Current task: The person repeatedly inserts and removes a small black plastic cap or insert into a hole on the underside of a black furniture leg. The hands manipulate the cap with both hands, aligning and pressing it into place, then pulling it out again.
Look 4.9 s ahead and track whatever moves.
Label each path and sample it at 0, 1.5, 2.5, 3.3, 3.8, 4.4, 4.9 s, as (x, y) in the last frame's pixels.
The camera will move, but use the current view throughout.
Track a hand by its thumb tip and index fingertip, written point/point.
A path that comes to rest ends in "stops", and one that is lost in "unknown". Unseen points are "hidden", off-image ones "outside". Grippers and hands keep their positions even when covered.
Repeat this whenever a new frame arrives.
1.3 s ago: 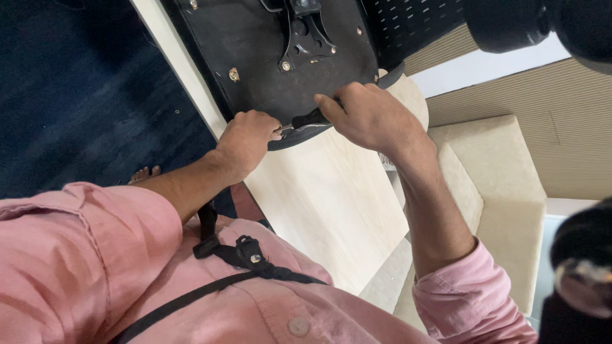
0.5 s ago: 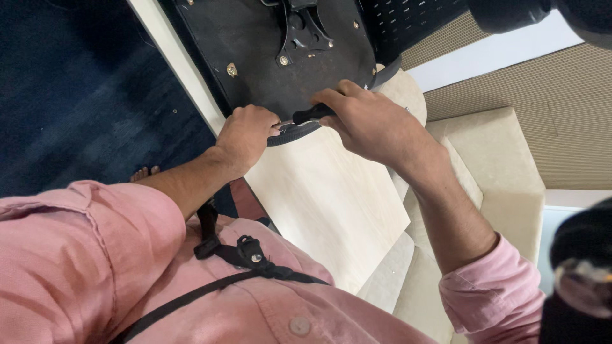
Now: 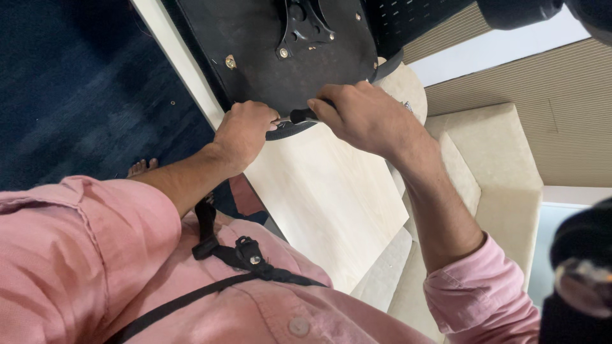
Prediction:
black-handled screwdriver: (304, 115) (309, 110) (306, 109) (308, 102) (308, 110) stops
left hand: (273, 123)/(268, 132) (273, 122)/(270, 129) (268, 123)/(272, 127) (278, 125)/(274, 124) (286, 130)/(278, 124) (287, 124)/(274, 131) (285, 124)/(273, 132)
right hand: (315, 102)/(320, 107) (322, 118)/(327, 96) (313, 82)/(345, 123) (322, 107)/(308, 91) (314, 102)/(337, 122) (317, 105)/(330, 85) (324, 119)/(325, 103)

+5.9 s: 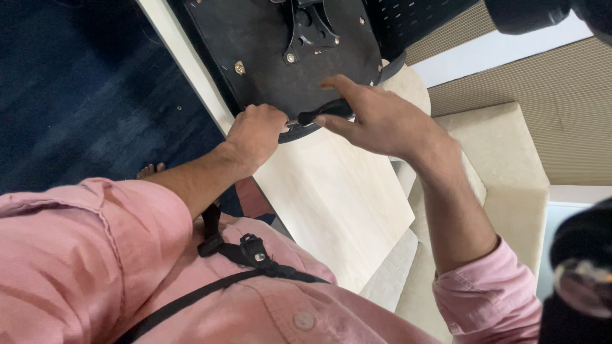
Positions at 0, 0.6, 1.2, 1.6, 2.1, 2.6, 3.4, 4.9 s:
black-handled screwdriver: (315, 115) (312, 119) (320, 110) (313, 111) (315, 113) (323, 110) (321, 113) (323, 104)
left hand: (283, 127)/(277, 130) (272, 131)/(276, 131) (328, 124)/(314, 106) (324, 126)/(313, 116) (329, 123)/(320, 93) (324, 124)/(318, 116) (327, 126)/(322, 106) (329, 119)/(331, 88)
right hand: (318, 118)/(326, 79) (326, 107)/(338, 118) (348, 83)/(355, 121) (328, 88)/(345, 114) (326, 88)/(338, 110) (331, 110)/(338, 96) (336, 107)/(342, 109) (345, 104)/(343, 80)

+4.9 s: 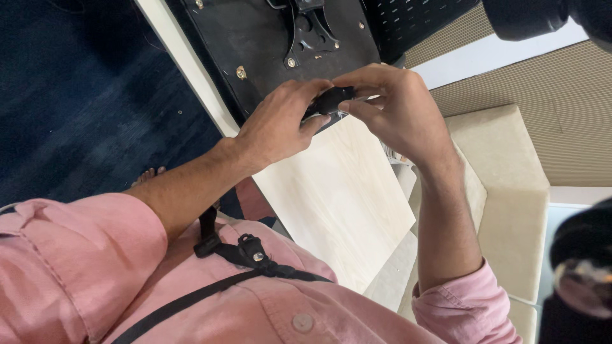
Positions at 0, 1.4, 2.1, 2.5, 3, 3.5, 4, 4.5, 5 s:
left hand: (325, 120)/(327, 90) (338, 127)/(331, 102) (338, 124)/(338, 94) (343, 123)/(337, 83) (337, 127)/(333, 93) (331, 124)/(327, 86) (334, 120)/(335, 83) (337, 133)/(335, 92) (335, 126)/(329, 108)
right hand: (340, 105)/(338, 80) (342, 109)/(353, 94) (341, 113)/(343, 90) (341, 110)/(343, 88) (341, 104)/(347, 95) (332, 117)/(335, 83) (338, 113)/(338, 88) (341, 113)/(349, 100) (334, 111)/(339, 93)

